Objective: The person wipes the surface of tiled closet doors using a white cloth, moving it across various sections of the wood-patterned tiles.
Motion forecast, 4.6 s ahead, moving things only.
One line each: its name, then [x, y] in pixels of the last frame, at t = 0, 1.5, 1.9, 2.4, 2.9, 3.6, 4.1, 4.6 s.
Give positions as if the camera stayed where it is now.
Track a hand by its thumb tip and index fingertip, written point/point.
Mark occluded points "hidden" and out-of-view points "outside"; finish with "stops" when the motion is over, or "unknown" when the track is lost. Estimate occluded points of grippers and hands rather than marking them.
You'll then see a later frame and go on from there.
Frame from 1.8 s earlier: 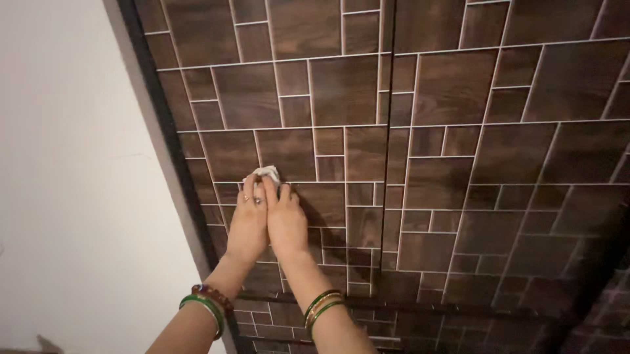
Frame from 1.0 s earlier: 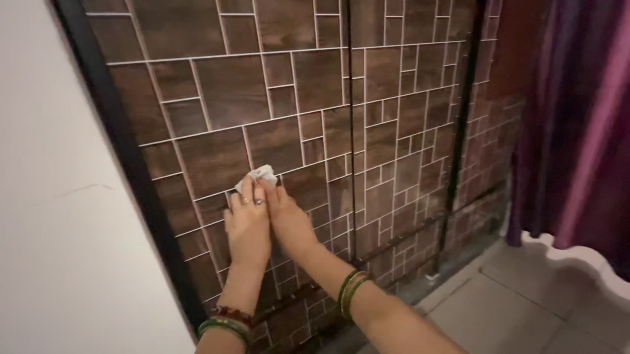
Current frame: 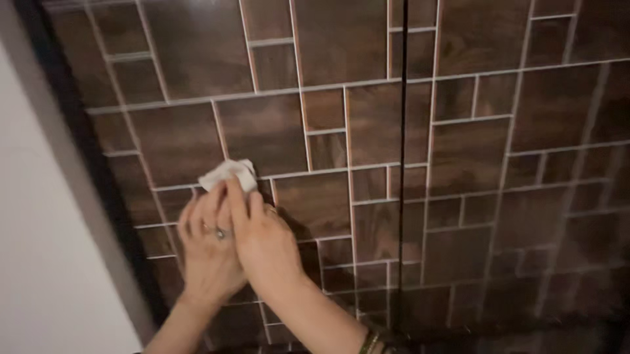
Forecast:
white cloth: [230, 179] [189, 188] [148, 92] [234, 129] [191, 197] [228, 87] [275, 178] [203, 209]
left hand: [253, 230]/[228, 185] [189, 225]/[185, 182] [157, 144]/[137, 90] [237, 174]/[226, 129] [175, 242]/[173, 199] [241, 123]/[223, 67] [281, 218]/[283, 176] [214, 241]/[205, 199]
right hand: [241, 225]/[236, 177] [206, 233]/[195, 188] [178, 147]/[153, 98] [243, 179]/[238, 139] [200, 245]/[184, 203] [252, 132]/[234, 94] [282, 243]/[282, 207] [213, 282]/[200, 238]

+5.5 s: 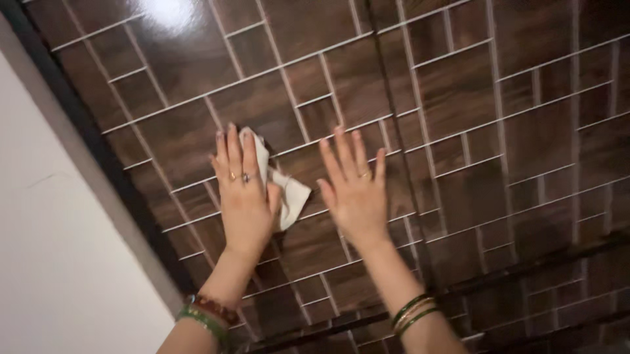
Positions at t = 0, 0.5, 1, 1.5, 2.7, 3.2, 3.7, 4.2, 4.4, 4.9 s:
white cloth: [273, 183] [297, 198] [270, 207] [289, 197] [277, 221] [218, 167] [275, 194] [223, 226] [230, 178] [251, 227]
left hand: [272, 181]/[246, 132] [294, 198]/[291, 150] [270, 205]/[252, 161] [305, 186]/[316, 148] [296, 213]/[309, 182] [213, 149]/[207, 113] [301, 188]/[304, 145] [219, 216]/[217, 182] [226, 161]/[226, 120] [256, 210]/[264, 176]
right hand: [319, 181]/[324, 140] [315, 187]/[313, 149] [317, 190]/[313, 153] [320, 187]/[319, 156] [327, 187]/[324, 153] [329, 189]/[325, 152] [323, 187]/[327, 148] [326, 190]/[332, 149] [322, 189]/[329, 148] [324, 196]/[328, 154]

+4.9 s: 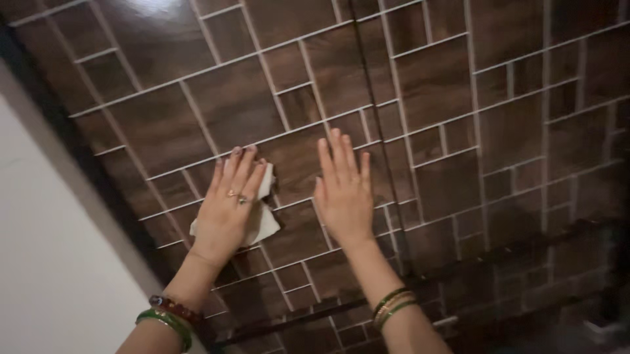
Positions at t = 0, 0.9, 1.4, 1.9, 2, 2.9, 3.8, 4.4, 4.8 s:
white cloth: [246, 208] [250, 210] [251, 119] [230, 207] [216, 188] [254, 224] [273, 221] [313, 166] [247, 234]
left hand: [251, 192]/[261, 157] [266, 207]/[282, 177] [261, 99]/[273, 56] [247, 201]/[271, 175] [232, 179]/[253, 149] [277, 224]/[296, 194] [293, 218]/[302, 189] [327, 159]/[337, 124] [269, 229]/[274, 200]
right hand: [319, 181]/[326, 139] [324, 179]/[332, 142] [324, 179]/[333, 143] [321, 188]/[324, 153] [322, 187]/[325, 152] [352, 176]/[363, 145] [352, 175]/[366, 145] [354, 178]/[366, 147] [362, 178]/[371, 148]

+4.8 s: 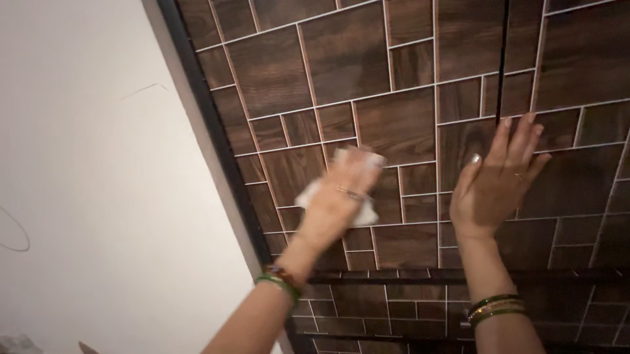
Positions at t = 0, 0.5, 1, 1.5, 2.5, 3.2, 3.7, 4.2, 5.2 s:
white cloth: [341, 193] [378, 118] [296, 223] [361, 139] [589, 48] [522, 166] outside [609, 181] outside
left hand: [361, 192]/[377, 162] [394, 116]/[413, 70] [297, 220]/[302, 188] [368, 125]/[383, 83] outside [547, 167]/[599, 127] outside outside outside
right hand: [481, 153]/[509, 118] [488, 156]/[515, 119] [485, 158]/[510, 124] [475, 155]/[507, 119] [602, 177]/[625, 139] outside outside outside outside

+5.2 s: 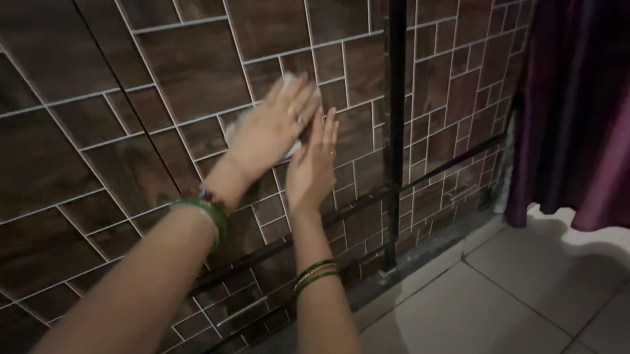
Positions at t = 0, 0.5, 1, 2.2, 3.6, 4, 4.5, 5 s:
white cloth: [273, 123] [191, 131] [269, 95] [290, 110] [246, 136] [238, 137] [296, 103] [305, 155]
left hand: [296, 122]/[314, 91] [211, 130]/[242, 93] [296, 97]/[317, 59] [312, 109]/[330, 74] [212, 96]/[198, 35] [221, 92]/[202, 36] [217, 95]/[201, 37] [212, 99]/[195, 44]
right hand: [307, 145]/[322, 106] [305, 150]/[317, 107] [317, 161]/[330, 119] [339, 162]/[358, 124] [237, 129]/[267, 101] [232, 141]/[226, 95] [286, 113]/[270, 67] [291, 152]/[306, 119]

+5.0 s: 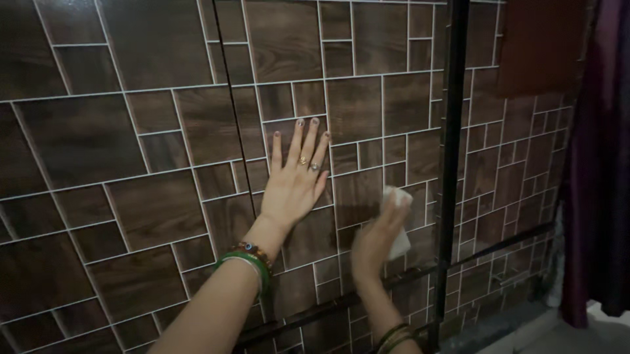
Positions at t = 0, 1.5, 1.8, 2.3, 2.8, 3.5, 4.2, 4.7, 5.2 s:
white cloth: [391, 224] [400, 205] [363, 237] [293, 270] [348, 269] [298, 298] [283, 282] [290, 265] [175, 342]
left hand: [326, 172]/[325, 131] [319, 186]/[320, 147] [317, 186]/[324, 148] [293, 208]/[305, 175] [275, 225]/[287, 191] [275, 223]/[286, 189] [277, 223]/[289, 189] [180, 321]/[179, 269] outside/[155, 347]
right hand: [376, 220]/[395, 193] [383, 211]/[400, 180] [352, 246]/[368, 217] [291, 286]/[276, 266] [343, 281]/[351, 256] [313, 309]/[288, 297] [293, 301]/[279, 273] [293, 291]/[291, 246] outside/[170, 334]

